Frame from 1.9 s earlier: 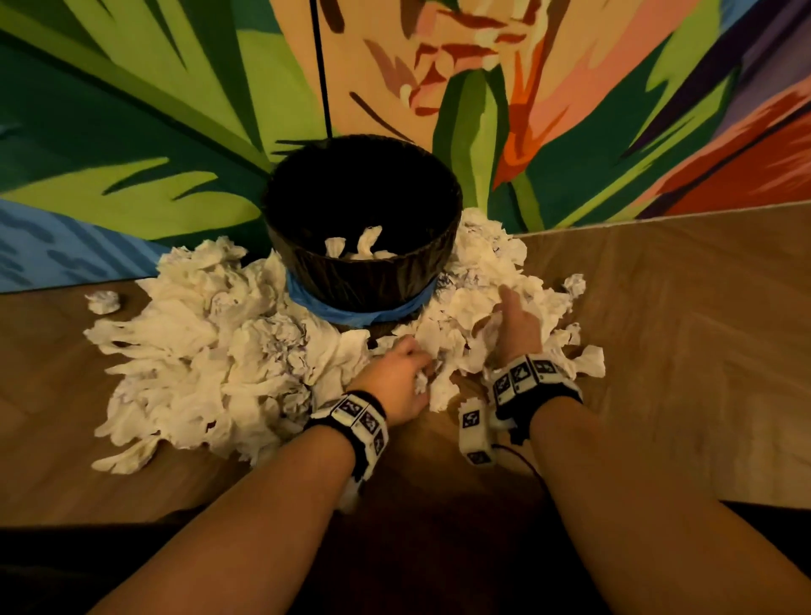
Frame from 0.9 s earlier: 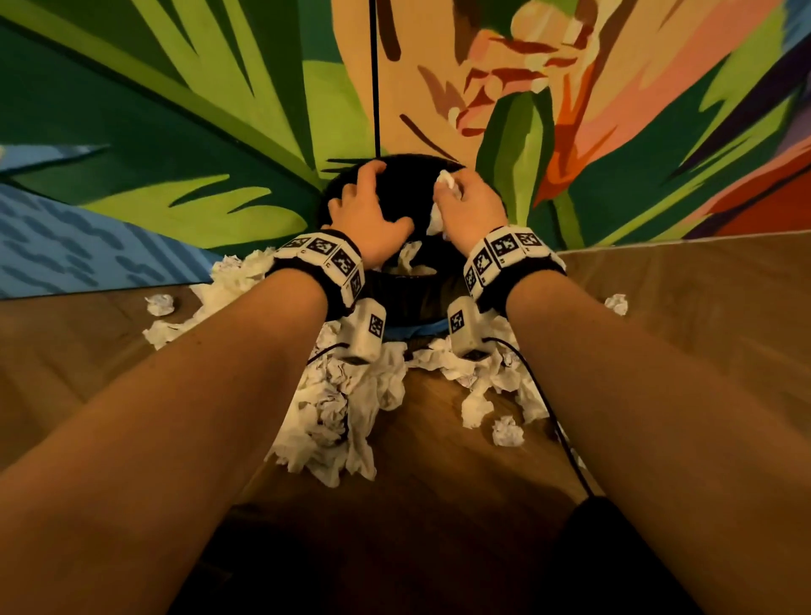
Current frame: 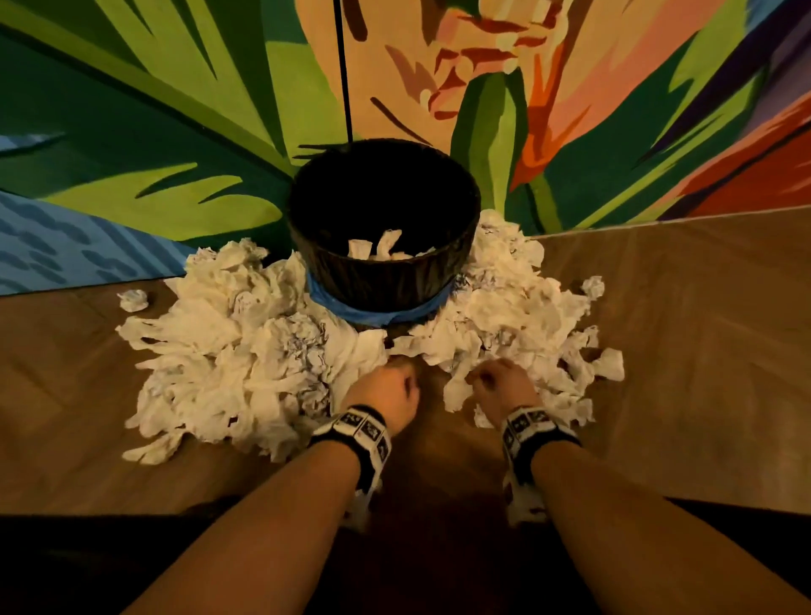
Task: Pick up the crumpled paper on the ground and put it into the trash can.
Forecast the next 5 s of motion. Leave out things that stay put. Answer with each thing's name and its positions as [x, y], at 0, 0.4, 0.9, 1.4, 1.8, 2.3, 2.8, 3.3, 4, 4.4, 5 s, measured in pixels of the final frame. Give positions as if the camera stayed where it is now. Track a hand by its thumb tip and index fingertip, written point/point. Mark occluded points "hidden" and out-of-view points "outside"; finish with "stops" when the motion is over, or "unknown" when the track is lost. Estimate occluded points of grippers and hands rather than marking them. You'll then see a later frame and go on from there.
small crumpled paper ball: [483, 416] [475, 431] hidden hidden hidden hidden hidden hidden hidden hidden hidden
crumpled white paper: [456, 392] [456, 392] [461, 407] [442, 424] [457, 382] [456, 378] [446, 299] [433, 188] hidden hidden hidden
crumpled white paper: hidden hidden [376, 384] [345, 361] [372, 344] [385, 341] [430, 271] [334, 163] hidden hidden hidden
left hand: [417, 381]/[414, 382] [369, 433]/[358, 405] [379, 381]/[378, 382] [357, 354]/[346, 351] [373, 347]/[358, 327] [382, 341]/[374, 336] [451, 278]/[442, 257] [339, 147]/[338, 163] [382, 185]/[387, 168] [445, 306]/[430, 329] [371, 432]/[379, 409]
right hand: [477, 376]/[471, 376] [479, 442]/[469, 432] [465, 422]/[459, 404] [463, 422]/[462, 413] [455, 392]/[447, 377] [447, 341]/[447, 348] [499, 276]/[487, 302] [430, 207]/[437, 171] [451, 216]/[444, 194] [485, 289]/[478, 284] [440, 369]/[439, 339]

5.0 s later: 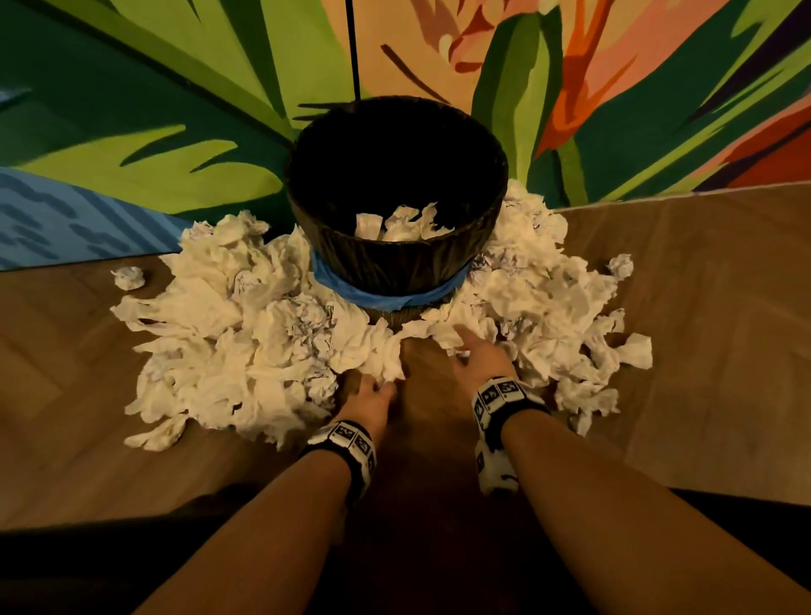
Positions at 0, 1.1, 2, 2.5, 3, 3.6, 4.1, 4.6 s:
small crumpled paper ball: hidden [373, 389] [331, 314] [274, 170] [376, 175] hidden hidden hidden
crumpled white paper: [446, 337] [462, 387] [454, 334] [536, 218] [425, 167] hidden hidden hidden
crumpled white paper: hidden hidden hidden hidden hidden hidden [359, 359] [339, 340]
left hand: [381, 420]/[389, 396] [379, 392]/[375, 396] [354, 303]/[339, 302] [309, 138]/[286, 154] [395, 187]/[371, 129] [267, 239]/[277, 240] [368, 367]/[359, 354] [349, 333]/[338, 334]
right hand: [455, 355]/[454, 322] [474, 362]/[494, 365] [452, 317]/[473, 315] [557, 183]/[535, 209] [432, 179]/[430, 157] [539, 231]/[537, 230] [466, 363]/[472, 339] [456, 354]/[466, 359]

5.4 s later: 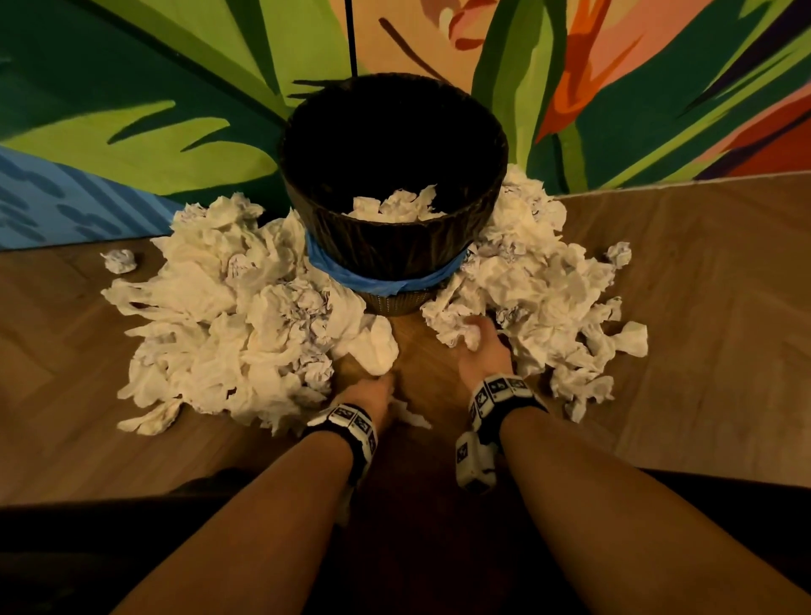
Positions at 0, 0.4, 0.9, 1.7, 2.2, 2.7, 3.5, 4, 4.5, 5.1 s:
crumpled white paper: [408, 413] [402, 391] [378, 312] [356, 113] hidden hidden hidden hidden hidden hidden
crumpled white paper: [466, 335] [454, 320] [490, 319] [456, 110] hidden hidden hidden hidden hidden hidden
crumpled white tissue: [375, 346] [375, 346] [375, 346] [375, 346] [375, 346] [375, 346] [385, 368] [373, 358] [367, 354] [343, 319]
crumpled white tissue: hidden hidden hidden hidden hidden hidden [455, 336] [465, 347] [455, 358] [460, 315]
left hand: [395, 402]/[393, 384] [384, 384]/[382, 381] [408, 296]/[384, 330] [339, 131]/[356, 88] [315, 129]/[320, 101] [368, 318]/[375, 320] [385, 366]/[388, 369] [355, 317]/[357, 324] [348, 314]/[330, 311] [354, 314]/[348, 312]
right hand: [464, 342]/[468, 322] [442, 329]/[454, 311] [468, 321]/[475, 315] [451, 125]/[455, 91] [468, 133]/[462, 92] [478, 286]/[469, 278] [463, 338]/[454, 329] [465, 359]/[450, 356] [457, 348]/[437, 326] [451, 308]/[447, 298]

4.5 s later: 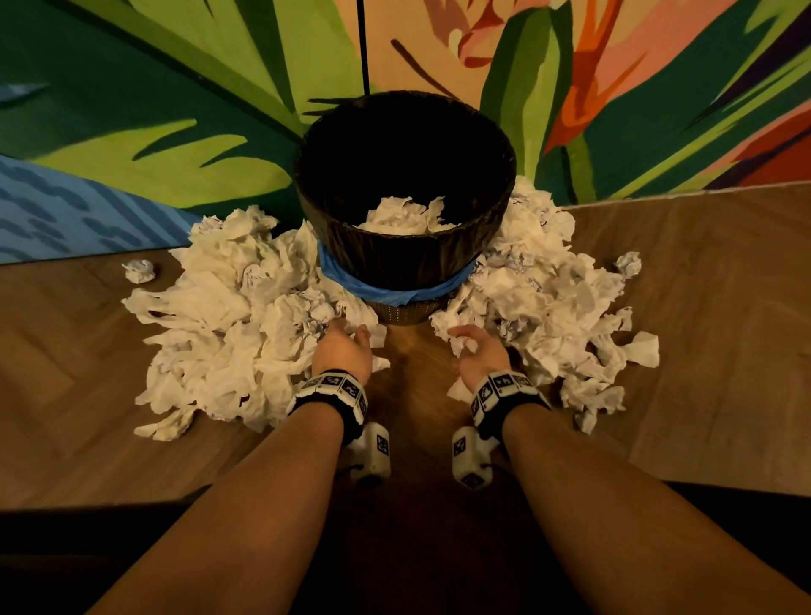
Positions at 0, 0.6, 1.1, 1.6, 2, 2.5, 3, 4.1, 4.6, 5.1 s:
crumpled white tissue: [378, 363] [354, 330] [343, 329] [265, 264] [360, 141] hidden hidden hidden hidden hidden
crumpled white tissue: [464, 368] [469, 325] [496, 322] [516, 262] [502, 143] [440, 170] hidden hidden hidden hidden
crumpled paper scraps: hidden hidden hidden hidden hidden hidden hidden [447, 343] [452, 365] [441, 377]
crumpled white paper: hidden hidden hidden hidden hidden hidden hidden [478, 349] [482, 363] [497, 358]
left hand: [358, 323]/[341, 320] [365, 323]/[359, 322] [352, 322]/[351, 310] [281, 239]/[298, 250] [347, 144]/[367, 109] [387, 174]/[390, 162] [449, 180]/[460, 186] [442, 370]/[443, 339] [451, 375]/[457, 336] [436, 385]/[435, 365]
right hand: [466, 357]/[447, 335] [461, 317]/[456, 308] [486, 317]/[492, 319] [515, 258]/[513, 260] [522, 163]/[533, 115] [438, 174]/[437, 155] [551, 170]/[540, 154] [484, 376]/[481, 367] [493, 378]/[489, 367] [500, 357]/[507, 339]

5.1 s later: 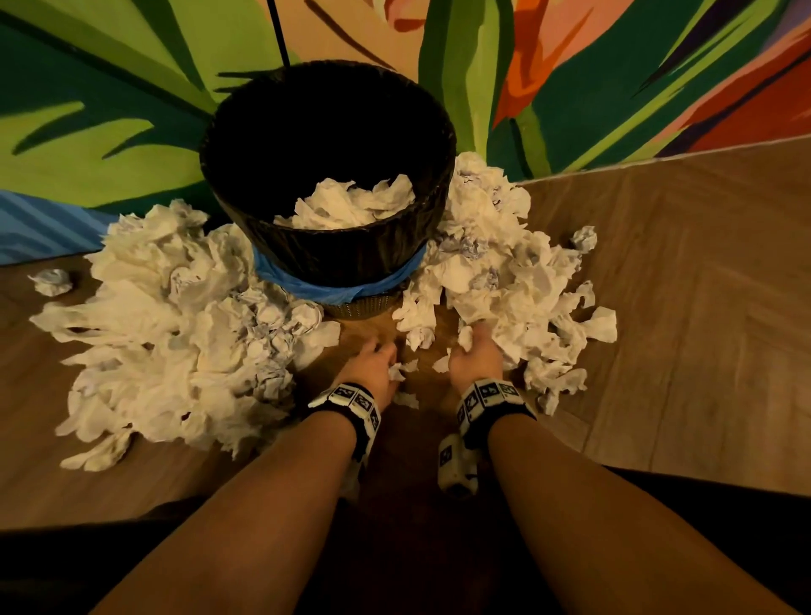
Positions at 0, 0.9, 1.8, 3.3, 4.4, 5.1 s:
crumpled paper scraps: [400, 372] [360, 352] [267, 103] hidden hidden hidden
crumpled white paper: [456, 347] [438, 399] [390, 109] hidden hidden hidden
crumpled white paper: hidden hidden [313, 344] [313, 344] [318, 341] [330, 339]
left hand: [395, 380]/[394, 359] [365, 366]/[377, 351] [280, 163]/[259, 113] [245, 343]/[244, 337] [214, 314]/[200, 329] [301, 377]/[304, 345]
right hand: [458, 347]/[465, 327] [427, 390]/[427, 380] [398, 113]/[385, 39] [330, 350]/[319, 327] [318, 350]/[330, 346] [351, 358]/[325, 329]

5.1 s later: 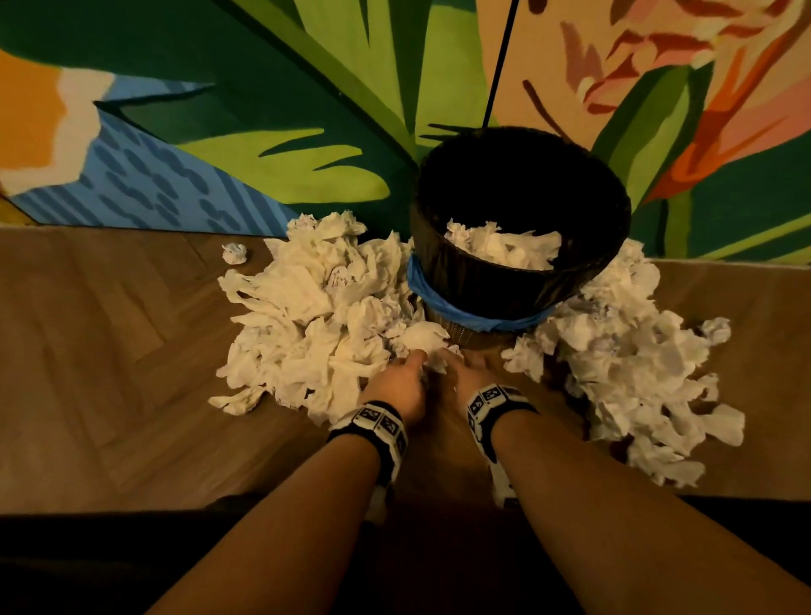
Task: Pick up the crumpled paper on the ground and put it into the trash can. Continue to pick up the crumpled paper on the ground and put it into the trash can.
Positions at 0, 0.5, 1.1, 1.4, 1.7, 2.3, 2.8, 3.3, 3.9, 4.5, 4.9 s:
crumpled paper scraps: hidden hidden hidden [479, 291] [511, 153] hidden hidden hidden hidden hidden hidden
crumpled white paper: [445, 359] [476, 409] [581, 371] [659, 297] [703, 176] [592, 161] hidden hidden hidden hidden hidden
small crumpled paper piece: hidden hidden hidden hidden [337, 450] [337, 450] [337, 450] [330, 395] [323, 332] [274, 323] hidden
small crumpled paper ball: hidden hidden hidden hidden hidden hidden hidden hidden [403, 388] [426, 380] [392, 417]
left hand: [418, 385]/[424, 358] [423, 396]/[433, 378] [447, 422]/[450, 393] [484, 289]/[501, 285] [517, 178]/[522, 155] [471, 198]/[496, 135] [377, 224]/[393, 199] [368, 366]/[371, 343] [342, 322]/[326, 319] [284, 323]/[293, 335] [355, 386]/[330, 372]
right hand: [460, 382]/[440, 349] [479, 417]/[478, 402] [562, 364]/[569, 363] [638, 281]/[638, 288] [744, 147]/[730, 146] [590, 178]/[581, 136] [461, 200]/[437, 146] [405, 357]/[390, 345] [398, 398]/[410, 375] [417, 383]/[421, 376] [393, 431]/[381, 401]

